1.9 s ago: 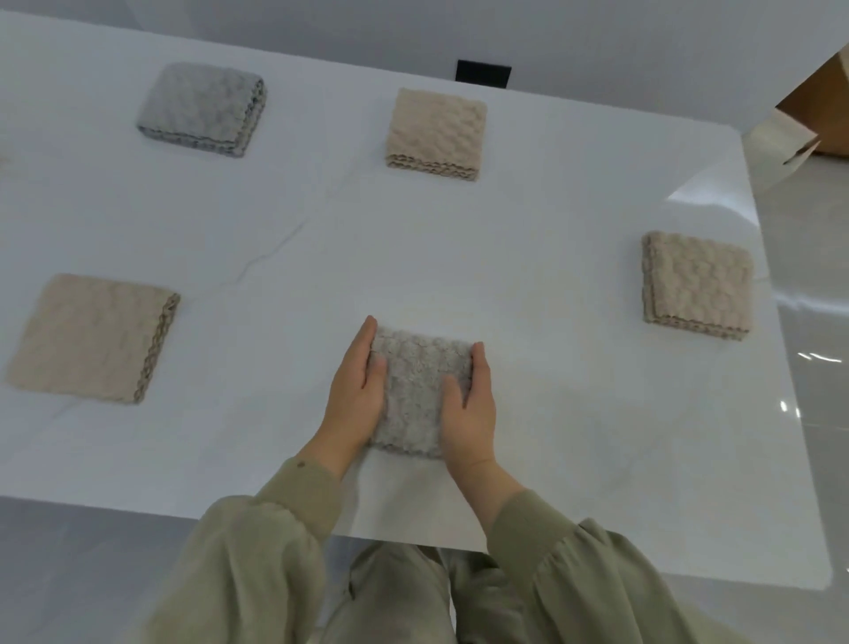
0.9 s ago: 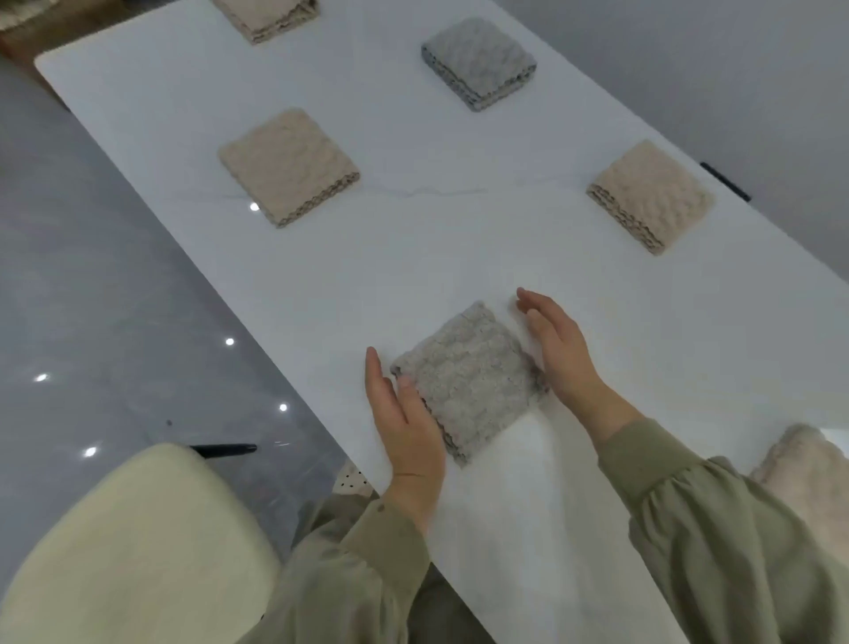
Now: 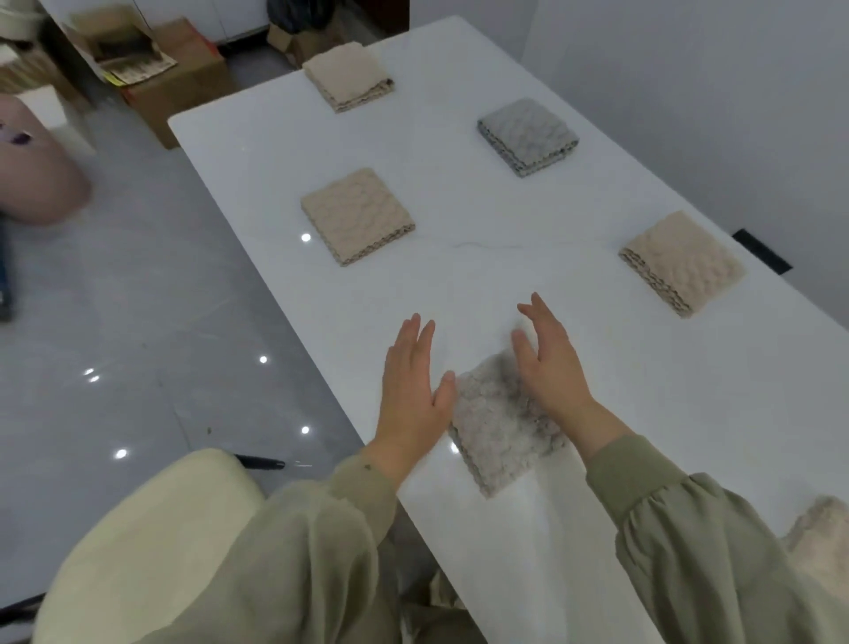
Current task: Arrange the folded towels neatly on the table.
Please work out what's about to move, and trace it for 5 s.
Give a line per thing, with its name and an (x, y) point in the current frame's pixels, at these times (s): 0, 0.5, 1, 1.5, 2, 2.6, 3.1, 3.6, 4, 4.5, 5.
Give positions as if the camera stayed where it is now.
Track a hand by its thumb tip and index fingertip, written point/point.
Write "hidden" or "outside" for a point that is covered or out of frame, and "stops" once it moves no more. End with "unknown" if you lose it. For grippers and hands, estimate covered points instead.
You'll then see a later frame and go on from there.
folded beige towel: (357, 215) (357, 215) (357, 215) (357, 228) (359, 236) (357, 228) (351, 227) (352, 222) (359, 218) stops
left hand: (446, 367)/(428, 321) (425, 245)/(447, 208) (416, 222)/(438, 195) (343, 168)/(358, 158) (346, 178)/(367, 171) (319, 171)/(330, 166) (308, 209)/(289, 200) (319, 205)/(298, 198) (329, 167)/(324, 131) (309, 93)/(330, 68) (327, 34)/(339, 31)
right hand: (516, 330)/(518, 304) (472, 245)/(516, 237) (459, 219)/(504, 215) (393, 248)/(416, 249) (382, 233)/(411, 236) (412, 220)/(427, 216) (381, 176)/(381, 176) (367, 183)/(364, 175) (380, 150)/(387, 147) (330, 84)/(368, 81) (368, 81)/(389, 82)

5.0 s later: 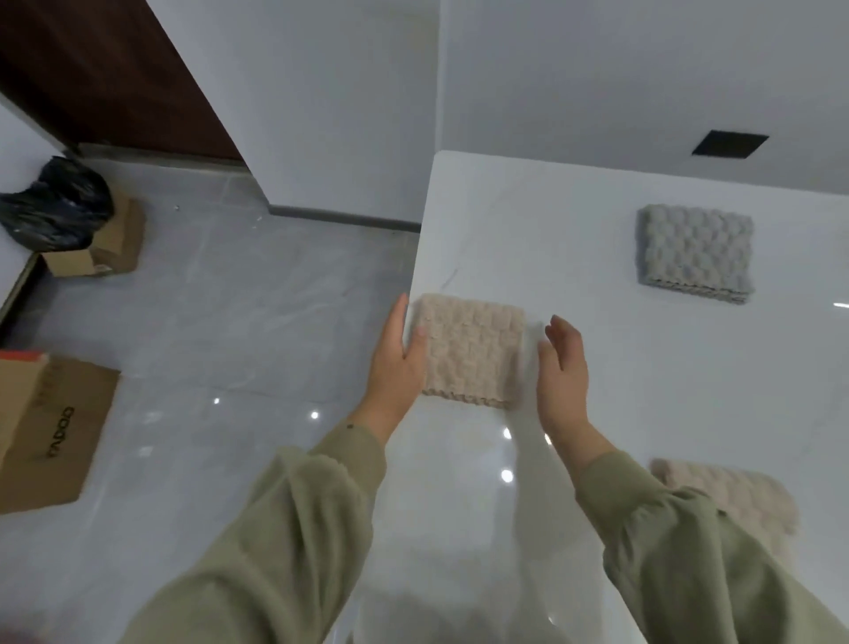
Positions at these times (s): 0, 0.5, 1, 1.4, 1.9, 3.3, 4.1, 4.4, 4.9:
left hand: (424, 326)/(406, 297) (434, 311)/(421, 285) (430, 321)/(423, 283) (375, 318)/(411, 264) (446, 283)/(503, 231) (483, 320)/(521, 309) (544, 148)/(605, 106) (591, 113)/(651, 84) (686, 190)/(720, 179)
right hand: (542, 345)/(552, 319) (513, 328)/(530, 303) (501, 330)/(534, 312) (421, 341)/(482, 319) (501, 328)/(578, 333) (488, 386)/(516, 401) (567, 165)/(620, 188) (596, 141)/(640, 166) (708, 242)/(735, 276)

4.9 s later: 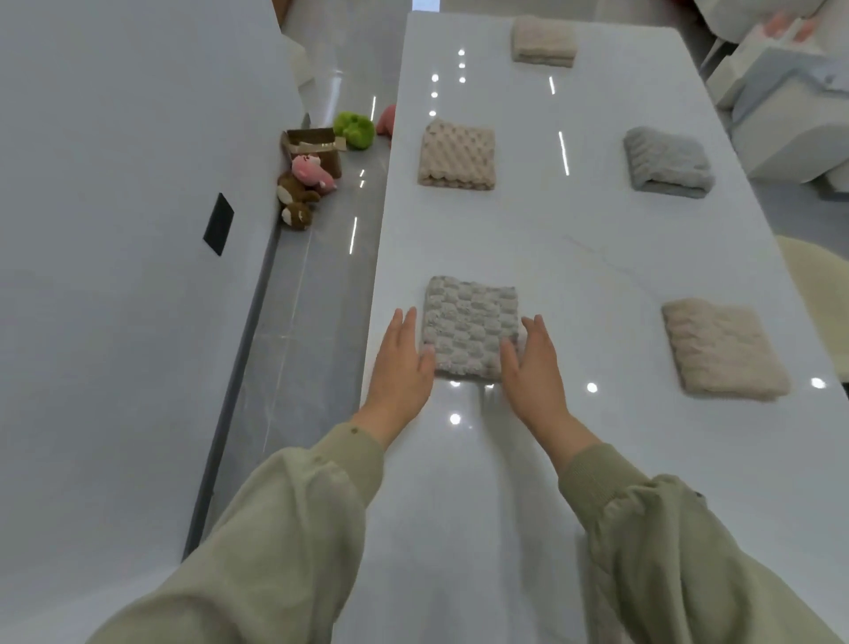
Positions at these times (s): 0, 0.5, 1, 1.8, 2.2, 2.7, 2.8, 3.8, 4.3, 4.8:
folded gray towel: (470, 328) (459, 328) (455, 328) (454, 320) (454, 320) (454, 320) (454, 320) (452, 326) (455, 304) (455, 304)
left hand: (429, 344)/(410, 307) (429, 308)/(418, 281) (421, 304)/(410, 279) (432, 368)/(458, 330) (513, 430)/(555, 394) (508, 374)/(554, 360) (500, 345)/(546, 336) (464, 282)/(492, 277) (440, 259)/(484, 256) (457, 143)/(493, 144)
right hand: (505, 339)/(527, 316) (488, 306)/(500, 284) (484, 308)/(499, 287) (482, 373)/(523, 356) (568, 460)/(622, 459) (517, 415)/(559, 432) (507, 394)/(547, 414) (465, 345)/(490, 365) (452, 297)/(495, 314) (457, 178)/(491, 193)

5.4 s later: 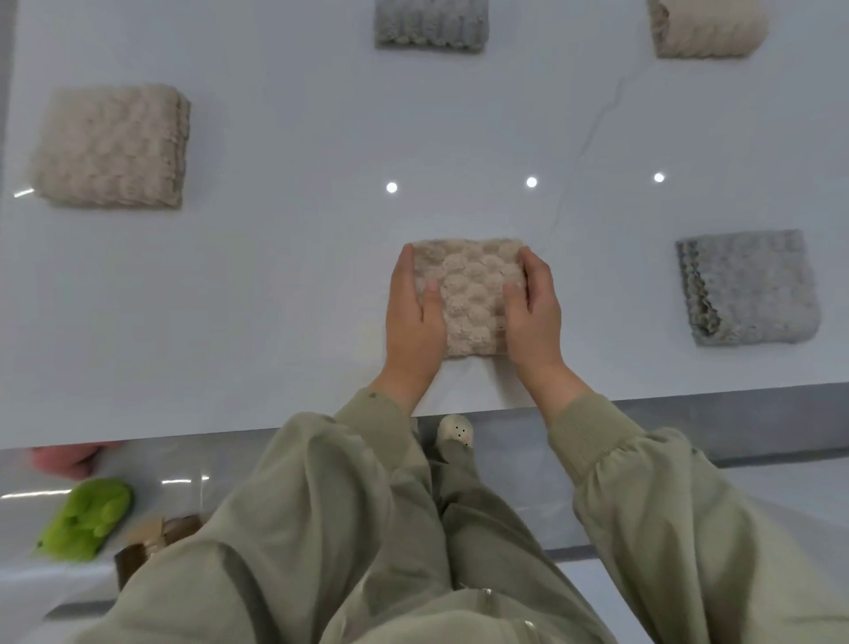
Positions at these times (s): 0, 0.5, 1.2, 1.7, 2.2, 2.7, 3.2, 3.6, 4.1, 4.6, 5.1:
folded beige towel: (468, 297) (470, 295) (477, 304) (477, 309) (479, 303) (480, 306) (488, 303) (483, 302) (480, 296) stops
left hand: (431, 277)/(409, 247) (436, 275)/(406, 241) (476, 240)/(513, 207) (504, 244)/(537, 229) (513, 237)/(541, 227) (505, 255)/(541, 232) (508, 255)/(546, 232) (494, 250)/(532, 224) (410, 316)/(445, 272) (311, 372)/(362, 317) (117, 374)/(170, 337)
right hand: (507, 280)/(521, 250) (516, 269)/(526, 239) (518, 343)/(551, 347) (508, 330)/(542, 347) (505, 317)/(546, 342) (496, 323)/(545, 350) (487, 300)/(539, 328) (499, 321)/(560, 345) (455, 351)/(523, 346) (365, 415)/(436, 420) (155, 446)/(222, 486)

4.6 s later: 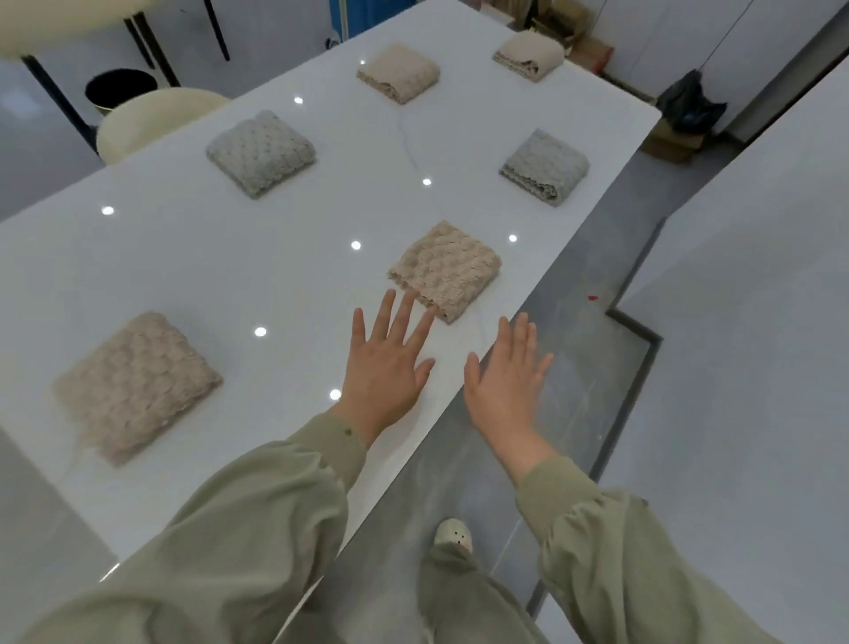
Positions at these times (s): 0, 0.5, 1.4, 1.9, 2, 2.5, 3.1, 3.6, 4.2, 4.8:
folded beige towel: (137, 386) (137, 386) (137, 386) (154, 392) (151, 390) (150, 390) (145, 399) (143, 395) (148, 381) (148, 381)
left hand: (433, 351)/(426, 304) (344, 447)/(360, 384) (131, 350)/(186, 307) (109, 340)/(142, 307) (99, 344)/(142, 310) (112, 348)/(137, 307) (183, 335)/(216, 342) (171, 361)/(215, 372) (99, 285)/(150, 281) (217, 117)/(239, 104)
right hand: (476, 352)/(508, 318) (404, 463)/(462, 437) (197, 384)/(250, 369) (140, 379)/(208, 378) (136, 377)/(209, 376) (141, 386)/(210, 381) (103, 456)/(135, 482) (105, 419)/(120, 464) (72, 336)/(94, 373) (221, 163)/(254, 176)

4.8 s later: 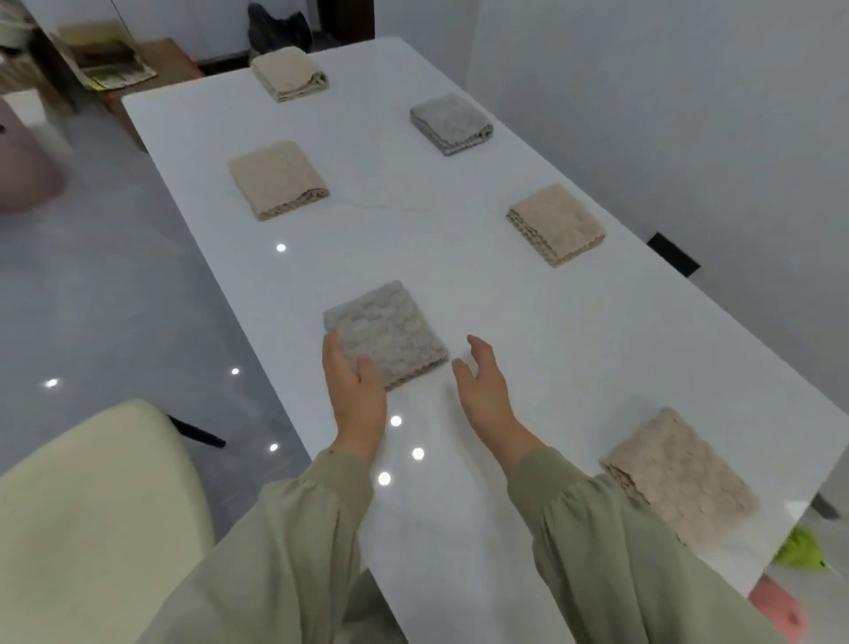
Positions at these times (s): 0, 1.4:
folded gray towel: (386, 333) (361, 321)
left hand: (360, 356)/(334, 330) (345, 344)/(319, 324)
right hand: (457, 358)/(469, 335) (392, 330)/(397, 309)

